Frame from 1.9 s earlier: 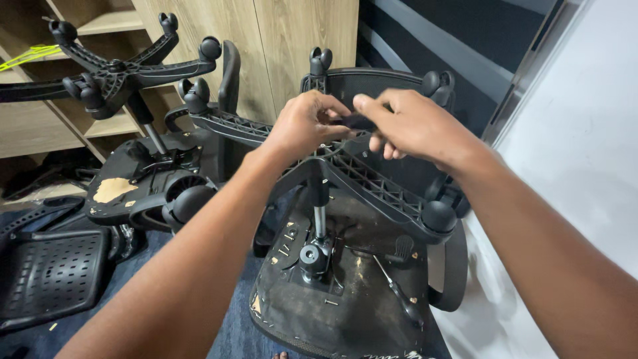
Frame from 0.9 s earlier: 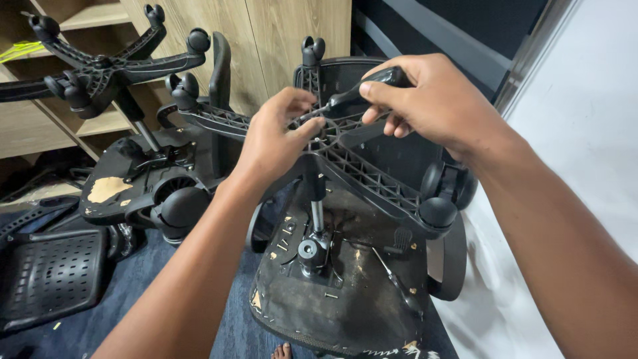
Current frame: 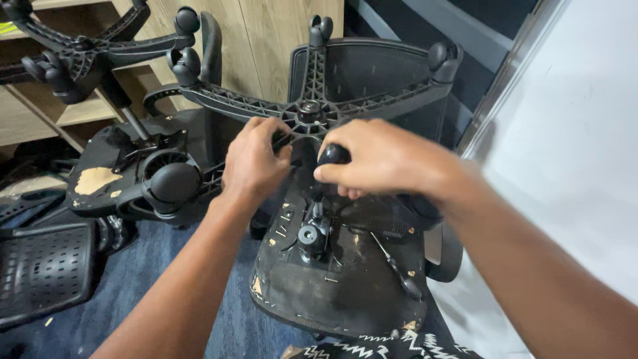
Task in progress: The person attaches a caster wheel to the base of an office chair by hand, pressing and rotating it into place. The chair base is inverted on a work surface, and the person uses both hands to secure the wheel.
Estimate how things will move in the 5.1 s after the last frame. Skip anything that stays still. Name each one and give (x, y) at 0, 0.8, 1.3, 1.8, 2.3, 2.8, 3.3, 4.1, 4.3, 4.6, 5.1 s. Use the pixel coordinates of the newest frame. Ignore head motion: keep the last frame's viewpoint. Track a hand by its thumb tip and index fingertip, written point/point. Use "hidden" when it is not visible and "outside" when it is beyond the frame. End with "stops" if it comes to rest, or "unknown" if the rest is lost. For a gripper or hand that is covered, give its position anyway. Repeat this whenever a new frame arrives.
black-handled screwdriver: (333, 160) (327, 206) (319, 204) (317, 197) (311, 201) (307, 198) stops
left hand: (289, 150)/(287, 134) (317, 212)/(319, 188) (315, 218)/(314, 205) (315, 215)/(318, 200) (316, 221)/(310, 198) (315, 220)/(305, 197) (313, 219)/(304, 198) (312, 217)/(302, 197) (310, 217)/(303, 196) (310, 218)/(303, 198) (312, 223)/(303, 194)
right hand: (318, 178)/(329, 176) (320, 220)/(322, 203) (308, 215)/(311, 204) (308, 212)/(314, 202) (305, 208)/(322, 206) (312, 204)/(308, 195) (307, 203)/(307, 193) (306, 204)/(304, 191) (304, 203)/(304, 192) (303, 204)/(304, 192) (301, 205)/(325, 200)

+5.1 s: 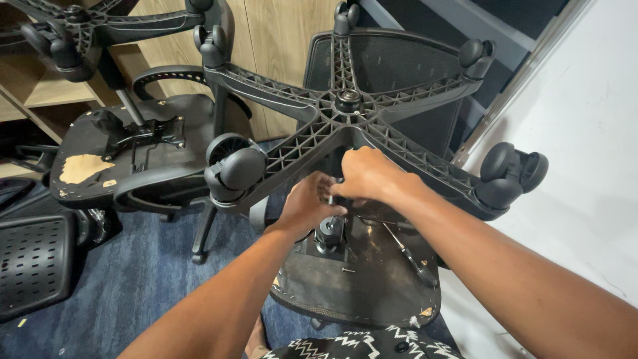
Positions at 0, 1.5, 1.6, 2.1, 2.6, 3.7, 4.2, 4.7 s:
left hand: (345, 212)/(333, 183) (346, 204)/(336, 177) (347, 204)/(335, 183) (342, 197)/(335, 173) (343, 198)/(335, 177) (344, 200)/(338, 181) (349, 208)/(338, 188) (351, 208)/(336, 193)
right hand: (336, 193)/(358, 189) (338, 192)/(348, 184) (334, 188)/(349, 184) (338, 183)/(343, 179) (343, 191)/(341, 182) (340, 192)/(345, 181) (337, 188)/(352, 184) (340, 189)/(358, 191)

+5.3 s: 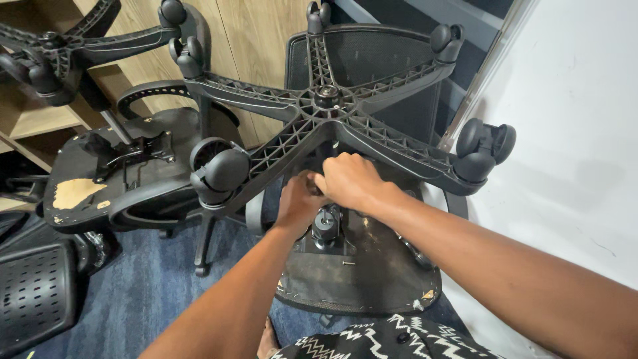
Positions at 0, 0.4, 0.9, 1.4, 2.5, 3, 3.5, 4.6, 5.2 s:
left hand: (338, 199)/(322, 181) (328, 192)/(313, 172) (336, 194)/(324, 173) (338, 193)/(322, 171) (333, 189)/(319, 172) (333, 190)/(321, 174) (334, 192)/(320, 173) (339, 192)/(323, 175) (336, 192)/(327, 176)
right hand: (319, 180)/(337, 181) (322, 183)/(329, 172) (331, 187)/(329, 173) (331, 192)/(331, 176) (329, 185)/(336, 171) (325, 183)/(330, 170) (322, 183)/(331, 169) (325, 189)/(334, 176) (338, 188)/(333, 176)

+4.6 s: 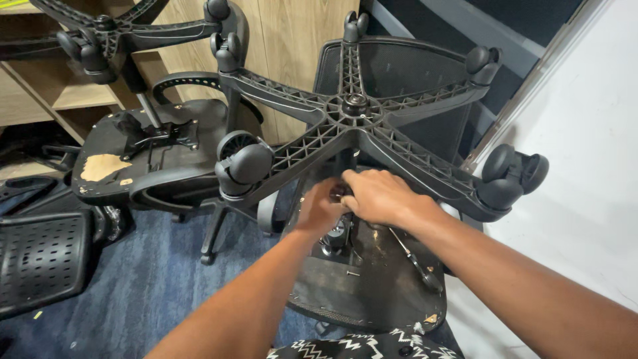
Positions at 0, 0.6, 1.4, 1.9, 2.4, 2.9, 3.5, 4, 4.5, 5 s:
left hand: (358, 204)/(344, 185) (355, 204)/(347, 187) (358, 216)/(351, 193) (351, 217)/(345, 201) (351, 212)/(342, 195) (349, 212)/(344, 201) (352, 205)/(337, 187) (353, 204)/(339, 188) (351, 202)/(336, 187) (347, 206)/(329, 186)
right hand: (345, 200)/(355, 188) (359, 201)/(354, 188) (340, 190)/(353, 194) (343, 200)/(359, 200) (348, 201)/(350, 192) (349, 202)/(349, 190) (346, 198)/(350, 187) (352, 197)/(345, 187) (348, 199)/(342, 191) (344, 207)/(342, 195)

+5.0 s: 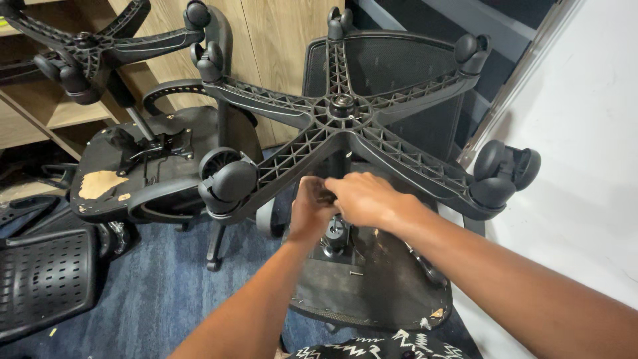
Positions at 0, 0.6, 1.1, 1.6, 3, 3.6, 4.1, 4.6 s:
black-handled screwdriver: (329, 195) (333, 199) (335, 197) (340, 195) (337, 190) (338, 188) (336, 183) (335, 188)
left hand: (343, 203)/(323, 183) (343, 213)/(330, 195) (345, 210)/(334, 191) (348, 204)/(337, 189) (344, 209)/(337, 190) (344, 205)/(337, 193) (339, 200)/(329, 185) (346, 206)/(332, 187)
right hand: (339, 204)/(337, 192) (336, 207)/(338, 191) (334, 202)/(339, 191) (338, 202)/(343, 188) (329, 196)/(342, 186) (333, 191)/(343, 181) (335, 188)/(337, 173) (331, 196)/(333, 185)

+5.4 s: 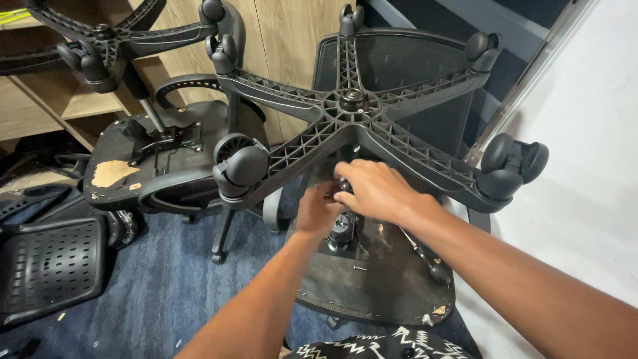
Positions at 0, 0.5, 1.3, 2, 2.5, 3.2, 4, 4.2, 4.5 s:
black-handled screwdriver: (344, 187) (343, 187) (348, 181) (348, 186) (354, 182) (356, 189) (353, 192) (354, 189) (357, 184)
left hand: (350, 201)/(341, 183) (350, 204)/(340, 189) (351, 195)/(343, 176) (357, 202)/(347, 180) (359, 204)/(352, 184) (361, 208)/(359, 184) (356, 208)/(348, 185) stops
right hand: (339, 198)/(344, 182) (341, 195)/(343, 180) (344, 184)/(343, 173) (341, 185)/(357, 180) (344, 183)/(364, 181) (344, 189)/(357, 179) (342, 186)/(364, 189) (340, 186)/(367, 191) (352, 188)/(360, 177)

